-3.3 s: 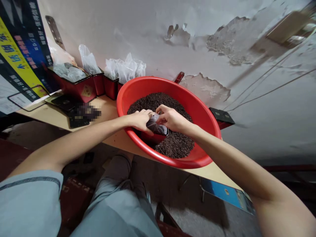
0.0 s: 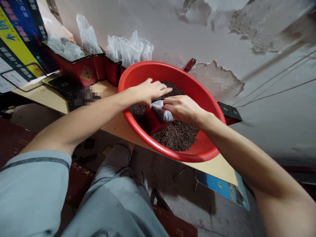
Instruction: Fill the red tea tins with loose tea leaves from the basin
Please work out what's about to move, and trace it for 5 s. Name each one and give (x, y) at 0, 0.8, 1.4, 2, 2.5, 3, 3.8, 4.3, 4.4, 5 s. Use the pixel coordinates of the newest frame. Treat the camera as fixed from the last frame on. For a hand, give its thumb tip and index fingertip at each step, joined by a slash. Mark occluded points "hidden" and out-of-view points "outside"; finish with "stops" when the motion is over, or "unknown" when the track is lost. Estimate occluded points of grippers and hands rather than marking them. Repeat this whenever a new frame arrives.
red tea tin with plastic liner: (158, 117) (157, 112) (158, 119) (157, 115) (150, 115) (147, 116) (152, 116) (154, 116) (153, 117) (159, 118)
black tin lid: (82, 97) (82, 97) (82, 97) (82, 97) (92, 97) (88, 98) (166, 111) (162, 104) (160, 103) (161, 110)
left hand: (153, 103)/(168, 91) (157, 101)/(159, 84) (148, 120)/(168, 106) (151, 117)/(163, 102) (101, 99)/(86, 85) (92, 103)/(87, 95) (159, 114)/(164, 112) (158, 121)/(161, 105) (156, 119)/(159, 103) (158, 121)/(160, 110)
right hand: (165, 107)/(165, 113) (177, 103)/(170, 106) (164, 113)/(163, 114) (159, 122)/(158, 109) (150, 110)/(152, 99) (151, 106)/(148, 95) unknown

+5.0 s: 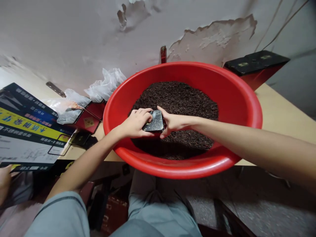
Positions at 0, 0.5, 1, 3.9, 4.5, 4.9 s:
left hand: (153, 136)/(150, 123) (158, 141)/(163, 116) (150, 131)/(149, 110) unknown
right hand: (158, 139)/(157, 106) (161, 138)/(152, 110) (157, 133)/(150, 108) unknown

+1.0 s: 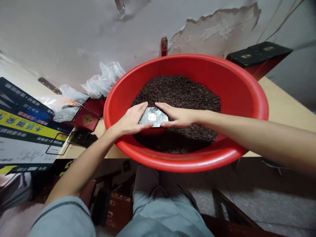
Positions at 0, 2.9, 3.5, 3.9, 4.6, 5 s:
red tea tin with plastic liner: (154, 128) hidden hidden hidden outside (280, 91)
black tin lid: (154, 117) hidden hidden hidden outside (301, 75)

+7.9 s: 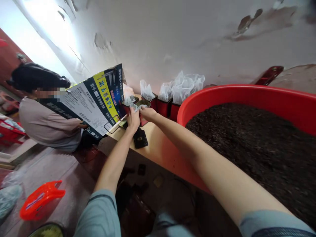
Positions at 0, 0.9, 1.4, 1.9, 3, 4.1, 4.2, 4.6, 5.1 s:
red tea tin with plastic liner: (140, 115) (259, 157) (246, 163) (241, 158) (229, 159) stops
left hand: (138, 113)/(140, 113) (232, 150)/(238, 149) (243, 137)/(232, 133) (225, 144)/(230, 129) (218, 166)/(224, 151) unknown
right hand: (144, 113)/(141, 113) (287, 158)/(265, 146) (272, 151)/(266, 145) (282, 166)/(274, 156) (254, 179)/(238, 157) (239, 148)/(256, 134) (241, 149)/(257, 134) (242, 150)/(253, 133) (244, 143)/(251, 130)

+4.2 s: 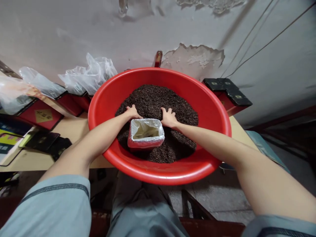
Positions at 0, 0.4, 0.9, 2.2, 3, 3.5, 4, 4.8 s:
handful of loose tea leaves: hidden hidden (153, 110) (152, 106) (154, 97) (148, 120) hidden hidden
left hand: (148, 121)/(135, 106) (147, 120)/(141, 108) (151, 121)/(147, 105) (151, 118)/(148, 101) (150, 112)/(149, 89) (140, 130)/(147, 113) (135, 99)/(136, 94) (138, 108)/(128, 106)
right hand: (155, 123)/(161, 108) (156, 123)/(160, 109) (154, 118)/(158, 107) (153, 115)/(157, 103) (154, 111)/(157, 92) (151, 129)/(147, 111) (161, 103)/(161, 100) (170, 108)/(178, 108)

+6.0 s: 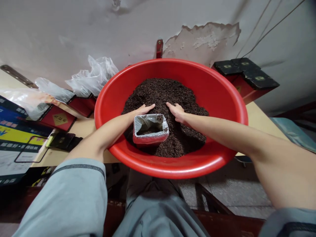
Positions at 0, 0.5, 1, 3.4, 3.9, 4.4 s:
handful of loose tea leaves: hidden (158, 105) (155, 97) (160, 111) (157, 110) (158, 95)
left hand: (156, 104)/(149, 105) (159, 96)/(158, 97) (156, 89)/(155, 90) unknown

